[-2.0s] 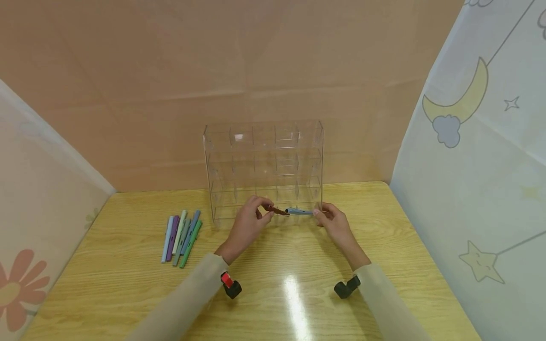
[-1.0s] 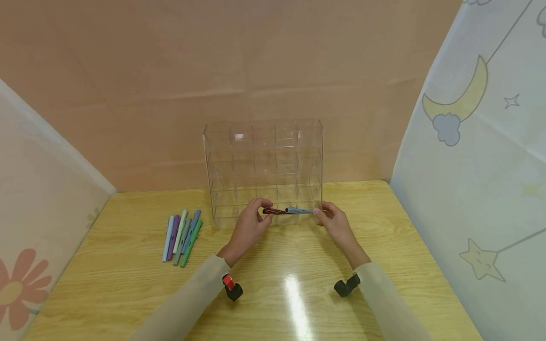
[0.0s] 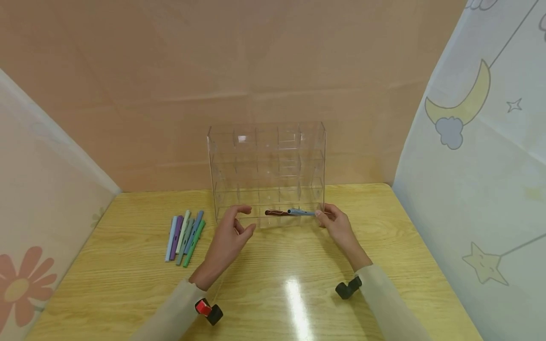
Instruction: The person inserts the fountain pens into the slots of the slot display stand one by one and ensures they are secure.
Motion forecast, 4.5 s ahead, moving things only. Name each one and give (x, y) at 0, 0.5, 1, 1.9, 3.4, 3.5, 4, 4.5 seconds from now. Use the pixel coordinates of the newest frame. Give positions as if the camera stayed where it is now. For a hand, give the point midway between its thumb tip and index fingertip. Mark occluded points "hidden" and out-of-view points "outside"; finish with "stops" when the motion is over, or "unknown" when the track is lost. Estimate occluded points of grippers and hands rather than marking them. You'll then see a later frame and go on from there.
light blue fountain pen: (171, 239) (171, 239) (171, 239) (171, 239) (166, 237) (166, 237) (163, 237) (158, 233)
left hand: (257, 218) (228, 221) (191, 223) (167, 226) (169, 226) (169, 225) (167, 227) (162, 220)

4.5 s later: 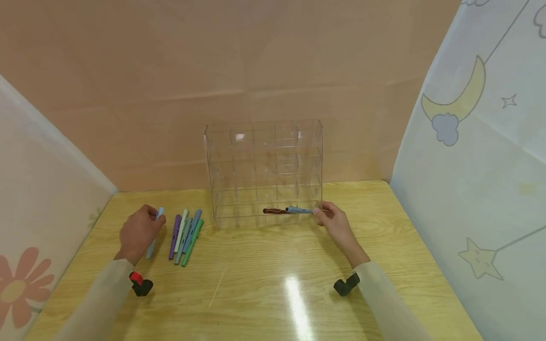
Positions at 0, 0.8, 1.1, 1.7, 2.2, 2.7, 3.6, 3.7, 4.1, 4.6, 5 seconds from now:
light blue fountain pen: (154, 233) (155, 236) (153, 233) (177, 217) (211, 203) (234, 196) (256, 206) (258, 208) (258, 209) (254, 213) (254, 213)
left hand: (159, 220) (156, 224) (153, 219) (173, 203) (207, 192) (230, 192) (252, 203) (255, 205) (256, 209) stops

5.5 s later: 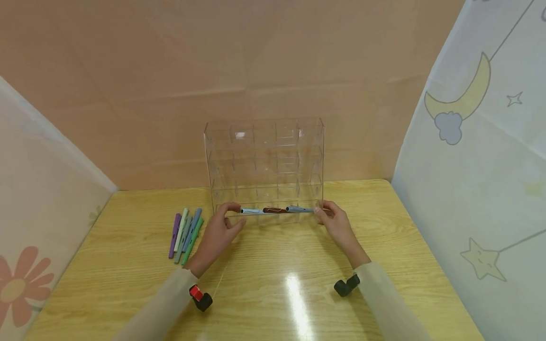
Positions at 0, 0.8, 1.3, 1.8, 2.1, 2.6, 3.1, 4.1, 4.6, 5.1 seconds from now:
purple fountain pen: (175, 236) (175, 236) (175, 236) (175, 236) (175, 236) (175, 236) (173, 236) (163, 233) (158, 238) (155, 242)
left hand: (245, 215) (206, 220) (187, 219) (170, 219) (166, 223) (170, 223) (175, 223) (174, 225) (169, 224) (165, 224)

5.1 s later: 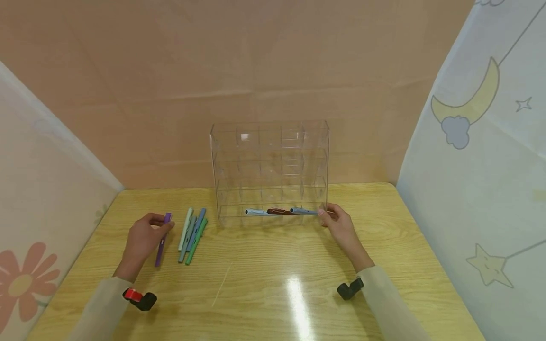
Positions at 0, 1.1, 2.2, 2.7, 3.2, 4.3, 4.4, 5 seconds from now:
purple fountain pen: (162, 241) (183, 230) (217, 203) (227, 198) (232, 197) (240, 212) stops
left hand: (170, 223) (185, 215) (215, 191) (225, 186) (230, 187) (238, 206) (239, 207) (239, 214)

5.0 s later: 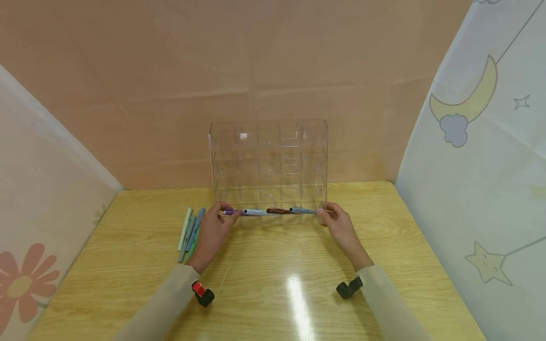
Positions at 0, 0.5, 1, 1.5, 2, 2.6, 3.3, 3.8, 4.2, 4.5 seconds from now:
pale green fountain pen: (184, 229) (184, 229) (184, 229) (184, 229) (184, 229) (184, 229) (177, 231) (173, 230) (168, 224) (167, 223)
left hand: (238, 214) (238, 216) (231, 214) (215, 219) (181, 221) (179, 229) (178, 232) (174, 231) (171, 225) (170, 224)

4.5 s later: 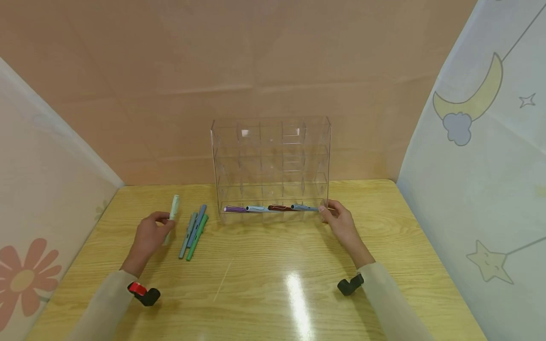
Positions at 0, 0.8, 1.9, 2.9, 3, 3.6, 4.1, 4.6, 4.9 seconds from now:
pale green fountain pen: (171, 220) (168, 214) (180, 211) (211, 210) (211, 210) (219, 210) stops
left hand: (171, 221) (171, 214) (186, 211) (216, 210) (217, 210) (220, 211) (220, 211) (208, 218) (197, 220)

